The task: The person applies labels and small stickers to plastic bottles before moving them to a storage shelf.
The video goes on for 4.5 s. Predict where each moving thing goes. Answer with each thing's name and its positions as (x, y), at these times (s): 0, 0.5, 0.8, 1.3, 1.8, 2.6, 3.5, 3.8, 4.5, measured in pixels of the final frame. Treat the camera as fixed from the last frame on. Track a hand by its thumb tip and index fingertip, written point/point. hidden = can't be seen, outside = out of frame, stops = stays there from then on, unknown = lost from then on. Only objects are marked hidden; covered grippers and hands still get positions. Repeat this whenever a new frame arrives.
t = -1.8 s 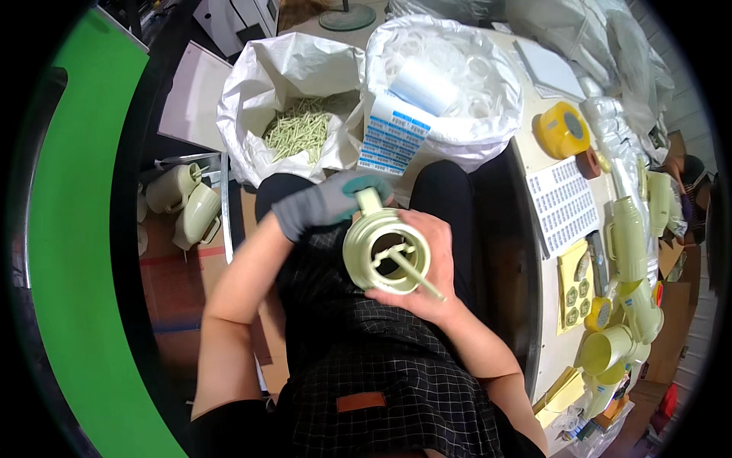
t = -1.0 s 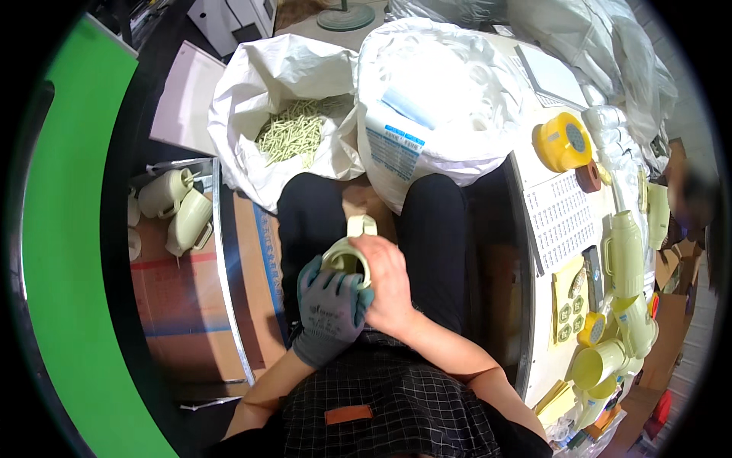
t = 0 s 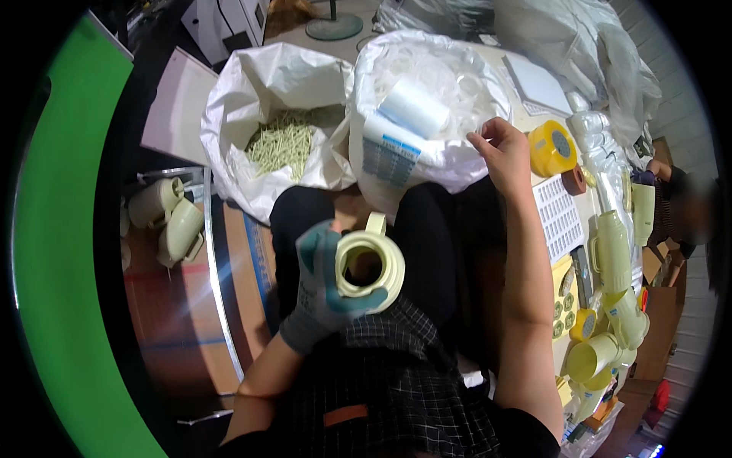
pale green thermos shell: (369, 266) (372, 261) (374, 264) (372, 267) (374, 269) (413, 294) (394, 299) (392, 272) (408, 281)
blue barcode label strip: (389, 158) (389, 158) (389, 158) (389, 158) (389, 158) (389, 158) (377, 167) (394, 155) (394, 155)
translucent white plastic ring: (476, 137) (371, 261) (370, 265) (368, 273) hidden hidden hidden hidden hidden
blue barcode sticker: hidden hidden hidden hidden hidden hidden hidden (332, 247) (355, 243)
left hand: (381, 287)/(348, 230) (378, 295)/(363, 275) (381, 292)/(362, 267) (350, 261)/(341, 254) (359, 292)/(355, 272) (397, 313)/(401, 274) (348, 165)/(345, 158) (316, 252)/(315, 247) (324, 278)/(299, 243)
right hand: (471, 139)/(473, 137) (381, 298)/(374, 271) (393, 312)/(387, 280) (369, 311)/(389, 285) (378, 327)/(388, 302) (451, 332)/(483, 283) (440, 354)/(451, 283) (417, 342)/(448, 277) (471, 325)/(476, 259)

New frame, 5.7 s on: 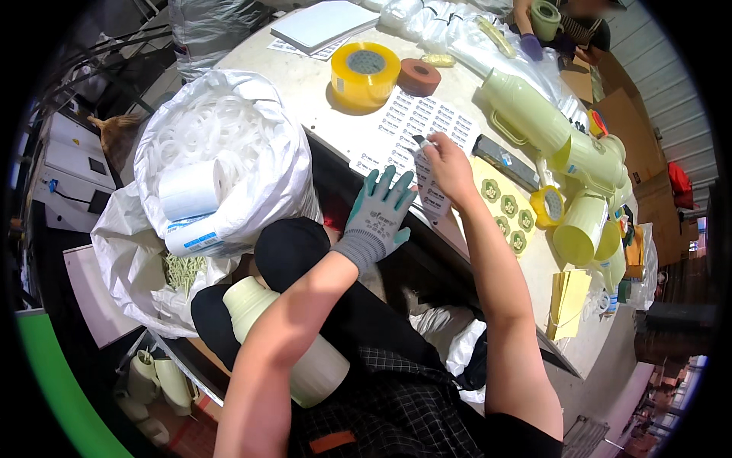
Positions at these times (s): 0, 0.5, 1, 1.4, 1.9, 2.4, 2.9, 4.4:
pale green thermos shell: (288, 341) (288, 341) (288, 341) (293, 338) (298, 338) (295, 340) (289, 342) (270, 325)
small metal blade: (422, 142) (400, 135) (274, 228) (255, 344) (250, 341) (256, 338) (260, 333) hidden
small logo sticker: hidden (408, 137) (330, 196) (285, 329) (288, 334) (288, 336) (283, 337) hidden
left hand: (406, 228)/(411, 186) (413, 230)/(413, 193) (409, 301)/(408, 282) (313, 374)/(302, 370) (316, 377)/(308, 375) (316, 378)/(297, 361) (300, 376)/(284, 362) (471, 240)/(485, 214)
right hand: (430, 144)/(432, 142) (413, 133)/(426, 134) (337, 195)/(355, 201) (290, 325)/(308, 313) (288, 329)/(305, 313) (289, 331)/(308, 312) (290, 329)/(310, 300) (500, 188)/(512, 193)

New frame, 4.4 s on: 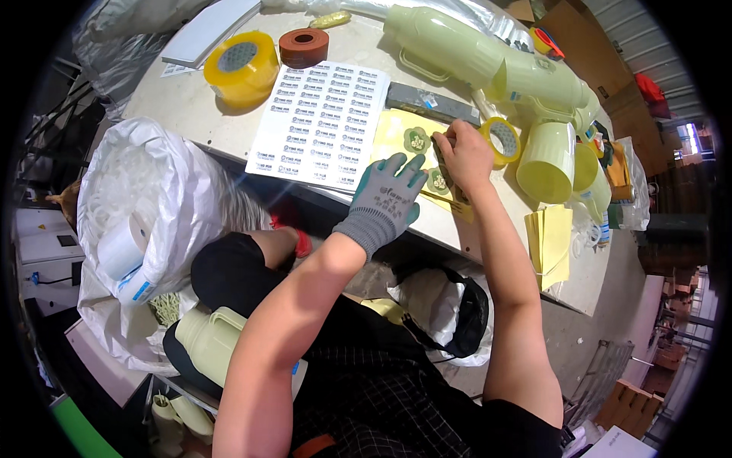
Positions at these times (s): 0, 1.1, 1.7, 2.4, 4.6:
pale green thermos shell: (232, 347) (232, 347) (232, 347) (247, 357) hidden
green flower sticker: (416, 140) (424, 141) (423, 156) (278, 319) hidden
left hand: (413, 204)/(422, 171) (423, 202)/(421, 177) (416, 177)/(412, 118) (312, 403)/(261, 392) (293, 397)/(255, 393)
right hand: (434, 136)/(451, 138) (436, 143)/(454, 144) (428, 152)/(447, 153) (283, 301)/(299, 292) (455, 118)/(464, 105)

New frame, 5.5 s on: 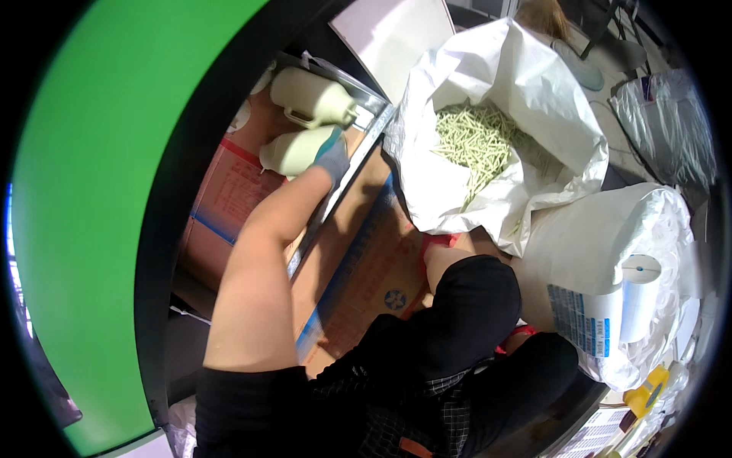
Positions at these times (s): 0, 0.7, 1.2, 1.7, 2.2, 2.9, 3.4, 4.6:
pale green thermos shell: (300, 151) outside outside outside (609, 426) outside (528, 441) outside
translucent white plastic ring: hidden hidden hidden hidden (657, 323) (534, 398) hidden hidden
left hand: (339, 173)/(342, 157) (447, 327)/(458, 313) (477, 438)/(511, 418) (467, 411)/(484, 370) (526, 354)/(564, 316) (475, 406)/(508, 395) (455, 407)/(486, 392) (499, 392)/(524, 385)
right hand: outside outside/(552, 434) (451, 418)/(526, 393) (452, 393)/(524, 381) (647, 321)/(654, 315) (499, 416)/(519, 418) (442, 414)/(470, 408) (457, 436)/(498, 432)

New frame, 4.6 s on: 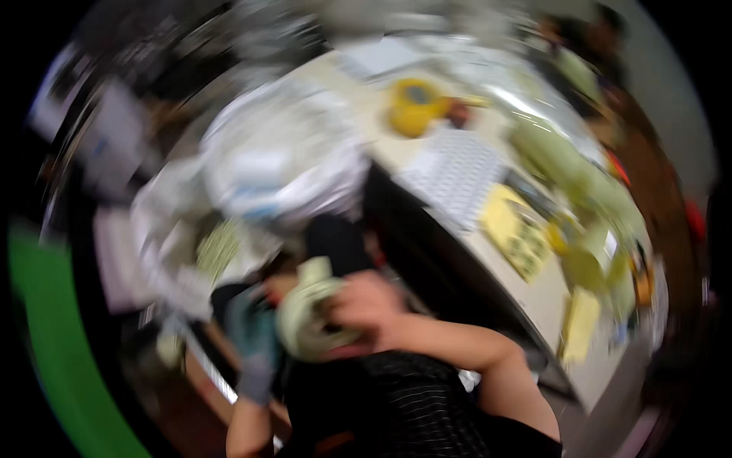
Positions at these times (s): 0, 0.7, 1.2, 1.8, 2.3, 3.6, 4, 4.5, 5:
pale green thermos shell: (317, 314) (335, 333) (344, 324) (342, 320) (343, 320) (316, 337) (313, 327) stops
small metal blade: (524, 210) (524, 210) (524, 210) (524, 210) (524, 210) (524, 210) (518, 201) (466, 165) (446, 151)
left hand: (278, 319)/(268, 301) (254, 249)/(234, 230) (249, 249)/(242, 240) (249, 253)/(241, 244) (246, 257)/(239, 253) (292, 361)/(285, 352) (328, 321)/(322, 299) (433, 243)/(448, 202) (439, 240)/(451, 206)
right hand: (327, 355)/(330, 318) (394, 364)/(357, 304) (393, 369)/(378, 296) (390, 368)/(382, 293) (389, 368)/(383, 292) (267, 290)/(281, 275) (511, 204)/(513, 195) (468, 168)/(469, 167) (444, 152)/(453, 156)

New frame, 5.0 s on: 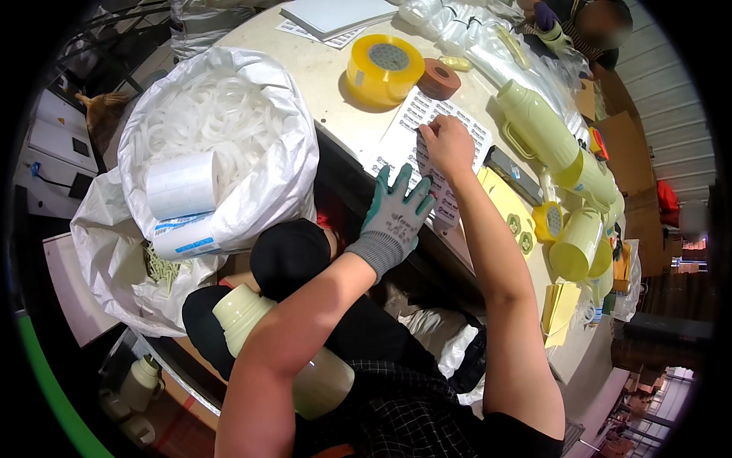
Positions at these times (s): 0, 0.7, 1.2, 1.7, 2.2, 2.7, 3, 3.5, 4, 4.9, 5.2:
pale green thermos shell: (284, 352) (285, 351) (292, 347) (287, 348) (285, 362) (252, 332) (252, 332) (252, 332) (280, 350) (286, 337) (287, 334)
small metal blade: (426, 129) (294, 335) (292, 338) (294, 320) (357, 340) hidden hidden hidden hidden (300, 345) (301, 329)
blue barcode sticker: hidden hidden hidden hidden (346, 380) (325, 376) (329, 376) (334, 376) (340, 376) hidden hidden
small logo sticker: (419, 131) (284, 340) (281, 350) (285, 348) hidden hidden hidden hidden hidden hidden hidden
green flower sticker: (512, 225) (512, 225) (512, 225) (512, 225) (512, 225) (512, 225) (512, 225) (505, 247) (350, 331) (286, 358) (291, 355)
left hand: (415, 235)/(429, 195) (318, 391)/(303, 385) (311, 387)/(305, 389) (304, 387)/(291, 380) (208, 325)/(208, 304) (493, 242)/(496, 212) (494, 238)/(500, 210) (489, 241)/(500, 207) (334, 411)/(305, 394) (323, 386)/(291, 386) (325, 392)/(302, 375)
right hand: (423, 129)/(433, 134) (292, 332)/(308, 322) (284, 345)/(300, 334) (290, 337)/(309, 306) (352, 322)/(361, 323) (518, 226)/(525, 232) (515, 228)/(522, 233) (510, 249)/(529, 253) (354, 326)/(373, 318) (289, 356)/(308, 339) (285, 337)/(309, 314)

